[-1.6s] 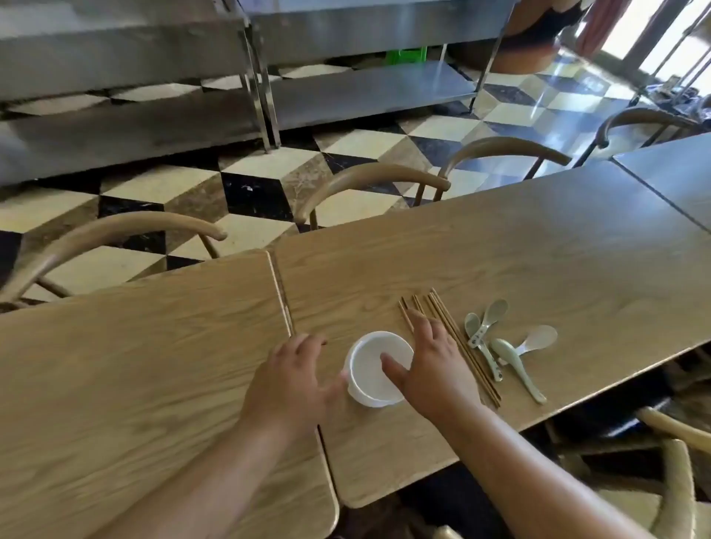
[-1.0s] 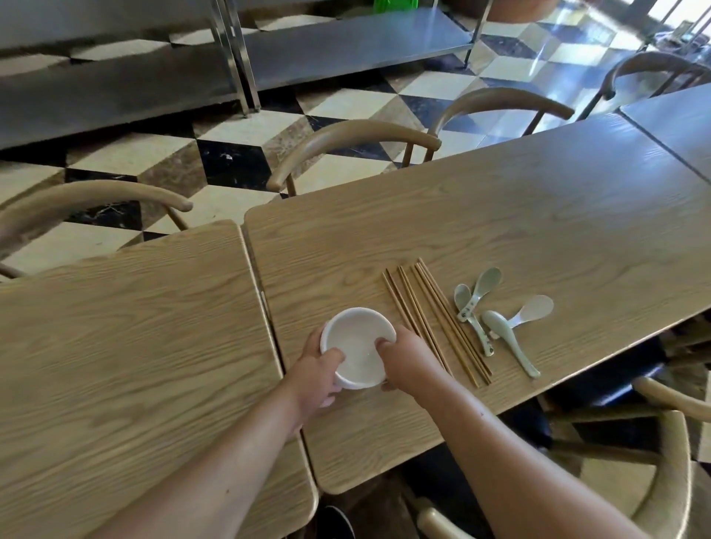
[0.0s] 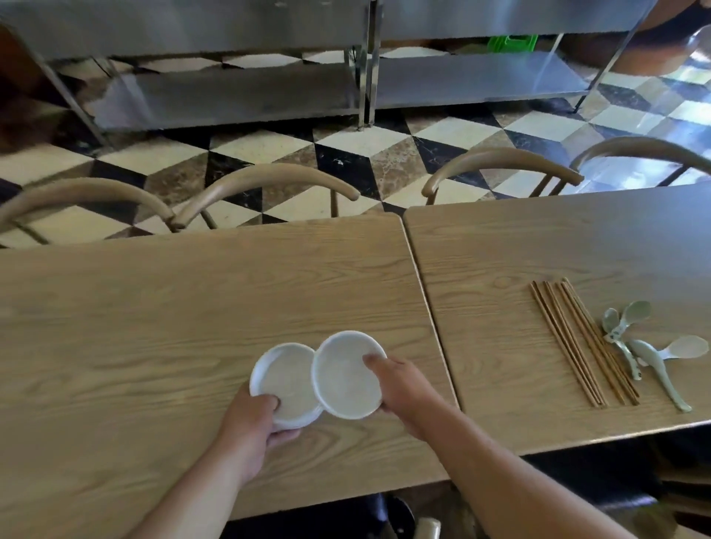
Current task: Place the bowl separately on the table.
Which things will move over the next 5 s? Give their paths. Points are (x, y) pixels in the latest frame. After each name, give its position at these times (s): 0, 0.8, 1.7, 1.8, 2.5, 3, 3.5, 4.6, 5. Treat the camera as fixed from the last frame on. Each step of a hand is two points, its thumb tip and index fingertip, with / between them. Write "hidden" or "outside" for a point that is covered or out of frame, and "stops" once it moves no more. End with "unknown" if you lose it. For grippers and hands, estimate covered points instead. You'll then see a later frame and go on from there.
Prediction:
white bowl: (349, 374) (293, 383) stops
white bowl: (286, 385) (193, 427) (178, 427) (168, 422) outside outside outside stops
white bowl: hidden hidden (165, 482) (155, 479) outside outside outside outside outside
left hand: (271, 408)/(272, 382) (171, 451)/(176, 419) (93, 407)/(170, 415) (95, 403)/(154, 413) outside outside outside outside outside
right hand: (368, 358)/(362, 366) (312, 394)/(321, 379) (221, 419)/(212, 421) (209, 413)/(199, 421) outside outside outside outside outside

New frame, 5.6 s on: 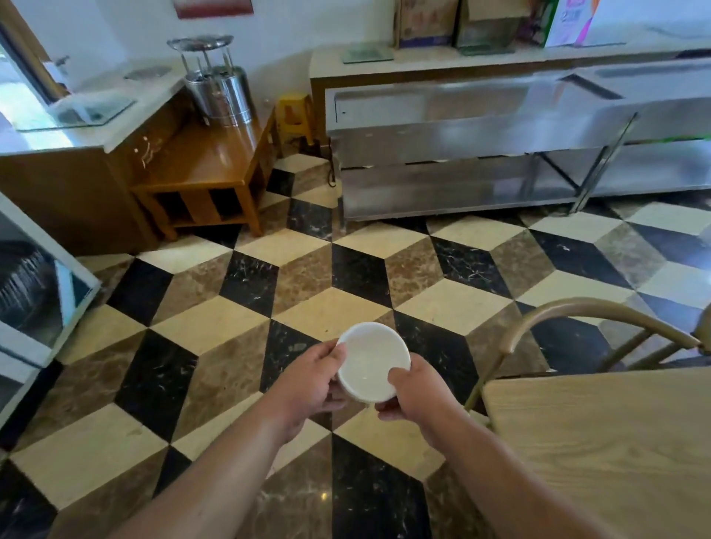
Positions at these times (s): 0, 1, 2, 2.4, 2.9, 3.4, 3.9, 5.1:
white bowl: (372, 362) (466, 225) (600, 206) (633, 278) (642, 420) (634, 424) (653, 425) (653, 425)
off-white bowl: hidden hidden hidden (617, 234) (701, 343) outside outside outside
left hand: (342, 344)/(344, 341) (464, 180)/(463, 192) (615, 171)/(619, 179) (655, 232)/(660, 244) (707, 323)/outside outside outside outside
right hand: (393, 373)/(394, 358) (474, 229)/(477, 232) (603, 199)/(598, 195) (630, 282)/(615, 283) (628, 400)/(631, 416) (644, 419)/(629, 439) outside outside

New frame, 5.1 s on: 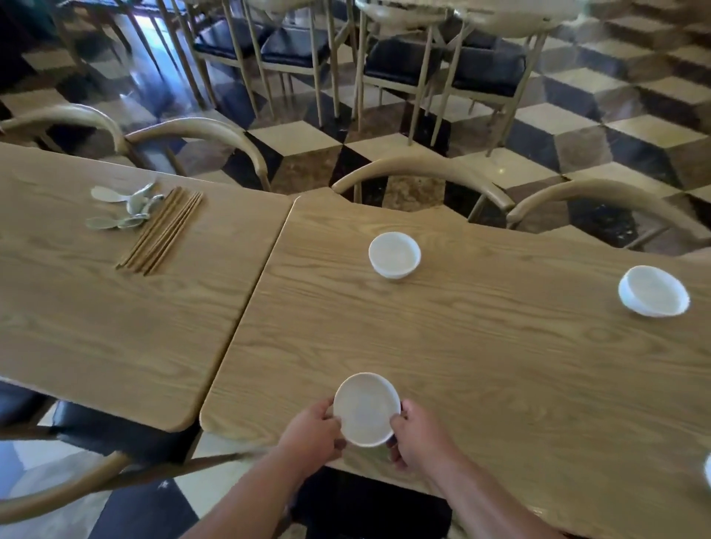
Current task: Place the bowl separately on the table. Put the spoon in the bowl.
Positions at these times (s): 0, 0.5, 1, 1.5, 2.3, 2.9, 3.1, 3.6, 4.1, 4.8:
off-white bowl: (367, 409) (351, 414) stops
left hand: (330, 427)/(338, 404) (444, 445)/(452, 387) unknown
right hand: (400, 421)/(388, 422) (511, 533)/(556, 482) unknown

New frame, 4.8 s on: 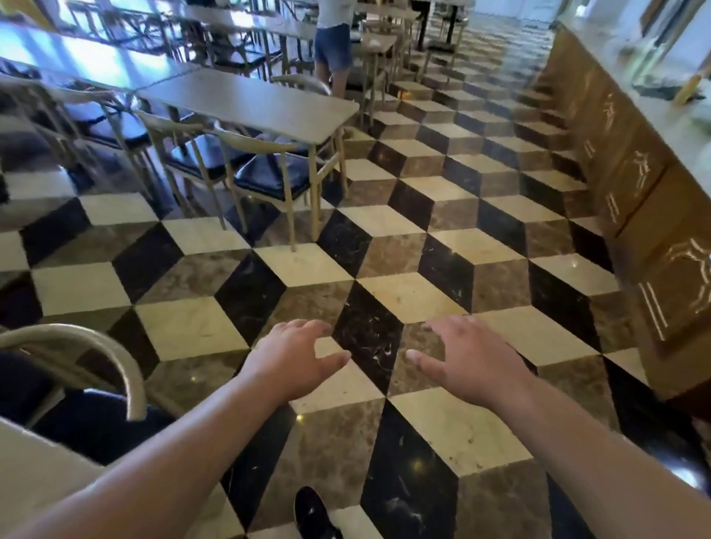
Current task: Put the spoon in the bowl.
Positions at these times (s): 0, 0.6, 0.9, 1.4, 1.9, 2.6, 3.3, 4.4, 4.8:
left hand: (353, 350)/(331, 318) (174, 215)/(156, 212) (118, 182)/(94, 193) outside outside outside outside outside outside
right hand: (408, 348)/(423, 327) (219, 196)/(233, 189) (157, 165)/(167, 161) (30, 142)/(31, 140) outside outside outside outside outside

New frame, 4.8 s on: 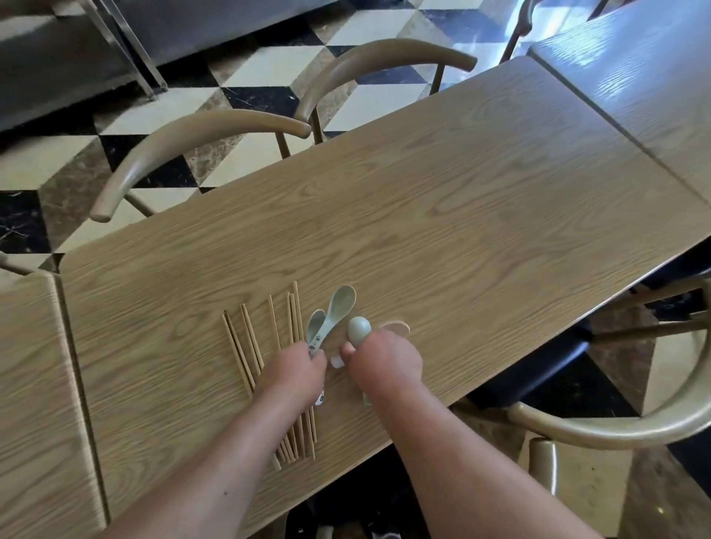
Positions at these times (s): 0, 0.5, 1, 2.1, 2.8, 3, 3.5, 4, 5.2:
pale green ceramic spoon: (359, 336) (322, 334) (71, 454) outside outside outside outside stops
white ceramic spoon: (383, 337) (317, 314) (24, 452) outside outside outside outside outside outside
green patterned ceramic spoon: (333, 315) (265, 314) outside outside outside outside outside outside hidden
small green patterned ceramic spoon: (315, 339) (265, 372) outside outside outside outside outside outside hidden
left hand: (313, 346)/(308, 368) (274, 371)/(287, 389) outside/(71, 524) outside outside outside outside outside unknown
right hand: (351, 345)/(374, 358) (317, 356)/(302, 366) (10, 499)/outside outside outside outside unknown

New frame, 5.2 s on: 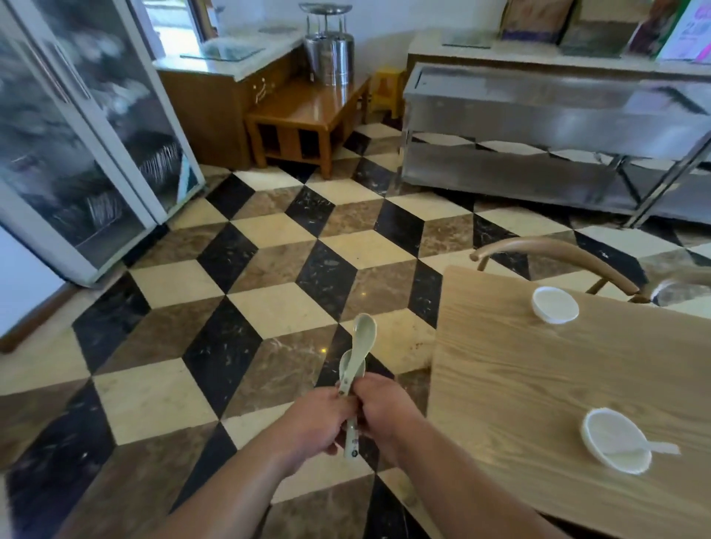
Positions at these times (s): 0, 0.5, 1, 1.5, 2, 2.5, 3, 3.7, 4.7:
green patterned ceramic spoon: (359, 350) (353, 282) (407, 176) (453, 133) (536, 139) (650, 138) (654, 162) (571, 267) (673, 253)
small green patterned ceramic spoon: (351, 400) (315, 273) (373, 172) (439, 133) (524, 130) (643, 147) (668, 199) (611, 292) outside
left hand: (355, 402)/(362, 424) (320, 293)/(325, 315) (367, 184)/(373, 195) (429, 136)/(428, 149) (510, 139)/(512, 144) (623, 148)/(622, 153) (637, 197)/(636, 198) (583, 281)/(580, 282) outside
right hand: (355, 388)/(336, 400) (360, 278)/(347, 284) (405, 192)/(397, 192) (453, 154)/(449, 151) (530, 162)/(525, 160) (636, 167)/(630, 167) (627, 201)/(626, 199) (532, 294)/(530, 283) outside

